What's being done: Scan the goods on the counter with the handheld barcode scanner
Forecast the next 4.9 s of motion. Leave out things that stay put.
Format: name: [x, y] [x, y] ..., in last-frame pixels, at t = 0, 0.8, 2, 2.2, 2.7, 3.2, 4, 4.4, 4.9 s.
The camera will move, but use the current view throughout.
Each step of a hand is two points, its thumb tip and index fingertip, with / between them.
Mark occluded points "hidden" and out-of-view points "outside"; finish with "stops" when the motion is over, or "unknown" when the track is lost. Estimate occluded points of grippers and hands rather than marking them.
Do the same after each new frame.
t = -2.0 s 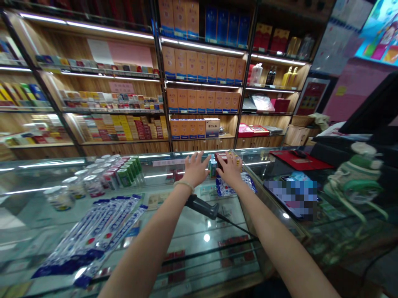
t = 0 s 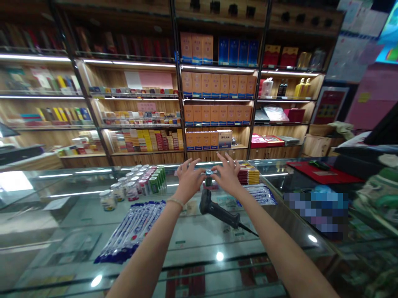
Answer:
black handheld barcode scanner: [216, 211] [216, 211] [216, 211] [216, 211] [216, 211] [216, 211] [215, 207] [215, 200] [210, 206]
small blue-green gum pack: [208, 177] [207, 177] [205, 178] [204, 179] [204, 179] [202, 176] [199, 176] stops
left hand: [204, 176]/[206, 173] [202, 184]/[202, 181] [194, 175]/[197, 177] [201, 182]/[196, 169] [198, 184]/[198, 179] [194, 182]/[194, 178] [191, 182]/[191, 177] stops
right hand: [212, 173]/[212, 173] [215, 173]/[214, 172] [213, 179]/[211, 174] [214, 179]/[212, 173] [213, 181]/[211, 174] [206, 198]/[212, 177] [212, 213]/[215, 205] [214, 210]/[211, 196] [210, 216]/[210, 206]

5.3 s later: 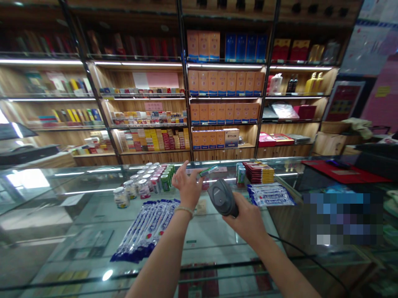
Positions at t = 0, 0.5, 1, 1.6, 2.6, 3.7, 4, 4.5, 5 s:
black handheld barcode scanner: [225, 200] [228, 199] [226, 208] [227, 214] stops
small blue-green gum pack: [208, 171] [208, 170] [209, 171] [211, 170] [214, 174] [215, 177] [211, 176] [183, 177] [175, 180]
left hand: [203, 177]/[202, 172] [202, 176]/[202, 171] [203, 178]/[202, 173] [204, 178]/[204, 172] [209, 181]/[209, 178] [212, 178]/[213, 176] [207, 174]/[208, 172] [179, 174]/[181, 174] [172, 179]/[174, 179]
right hand: [228, 211]/[226, 201] [231, 207]/[231, 198] [227, 215]/[227, 204] [224, 184]/[225, 176] [220, 173]/[220, 170] [219, 177]/[218, 176] [214, 173]/[214, 172] [188, 175]/[187, 173] [180, 179]/[179, 177]

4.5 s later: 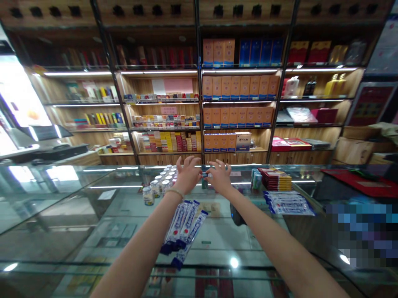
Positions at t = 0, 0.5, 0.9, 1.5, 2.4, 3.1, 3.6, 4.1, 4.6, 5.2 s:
small blue-green gum pack: [205, 179] [196, 181] [196, 182] [196, 178] [195, 173] hidden hidden [196, 171] stops
left hand: [200, 176]/[201, 176] [192, 180]/[194, 180] [192, 180]/[194, 179] [191, 174]/[194, 175] [191, 174]/[194, 171] [200, 171]/[200, 164] [220, 170]/[219, 163] [243, 173]/[243, 165] [255, 179]/[256, 170] [255, 178]/[258, 177]
right hand: [207, 177]/[206, 175] [199, 180]/[198, 178] [199, 182]/[197, 177] [199, 176]/[198, 173] [198, 172]/[196, 166] [207, 172]/[207, 161] [234, 171]/[233, 161] [258, 178]/[258, 162] [260, 181]/[258, 168] [263, 178]/[259, 175]

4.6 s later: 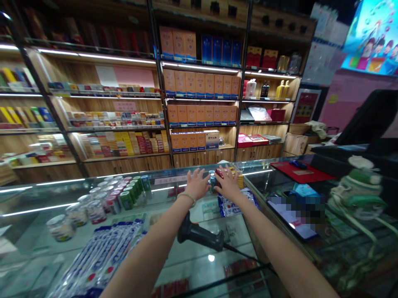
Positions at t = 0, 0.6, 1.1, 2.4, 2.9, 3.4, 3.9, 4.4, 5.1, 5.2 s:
small blue-green gum pack: [213, 180] [212, 181] [202, 183] [190, 185] [188, 190] stops
left hand: [209, 187]/[211, 176] [209, 186]/[212, 184] [198, 182]/[200, 179] [178, 192]/[180, 191] [173, 191]/[177, 194] [182, 199]/[178, 185] [178, 199]/[179, 194] stops
right hand: [215, 187]/[214, 174] [217, 184]/[214, 182] [206, 180]/[203, 178] [196, 187]/[195, 183] [194, 195]/[190, 188] [194, 194]/[193, 187] [194, 194]/[192, 188] [188, 217]/[191, 200] [191, 238]/[192, 225] [192, 238]/[193, 225]

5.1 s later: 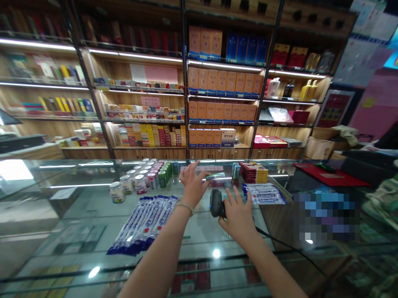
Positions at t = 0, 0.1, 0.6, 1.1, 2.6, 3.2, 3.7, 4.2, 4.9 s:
right hand: [221, 214]/[221, 204] [222, 214]/[222, 204] [223, 214]/[223, 198] [221, 212]/[225, 203] [218, 217]/[221, 205] [217, 190]/[222, 185] [219, 168]/[218, 174] unknown

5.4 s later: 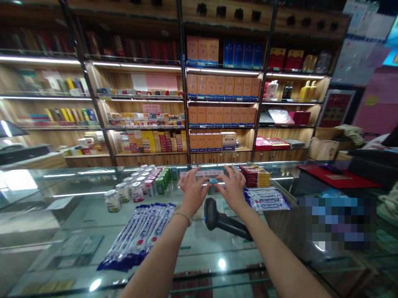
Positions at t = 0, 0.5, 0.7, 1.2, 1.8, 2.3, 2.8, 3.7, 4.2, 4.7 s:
small blue-green gum pack: [212, 184] [212, 183] [209, 181] [180, 184] [171, 183] [171, 176] [171, 176] [171, 177] [170, 177] hidden
left hand: [208, 183]/[209, 181] [208, 181]/[209, 179] [205, 178]/[206, 176] [176, 181]/[177, 181] [168, 182]/[168, 182] [168, 175]/[168, 175] [168, 175]/[169, 175] [167, 174]/[169, 174] [167, 173]/[170, 166] [175, 169]/[175, 158]
right hand: [217, 183]/[216, 180] [216, 180]/[216, 179] [213, 176]/[213, 175] [184, 179]/[185, 178] [175, 181]/[176, 179] [175, 175]/[175, 171] [175, 175]/[175, 172] [174, 173]/[175, 172] [175, 172]/[176, 161] [185, 168]/[188, 156]

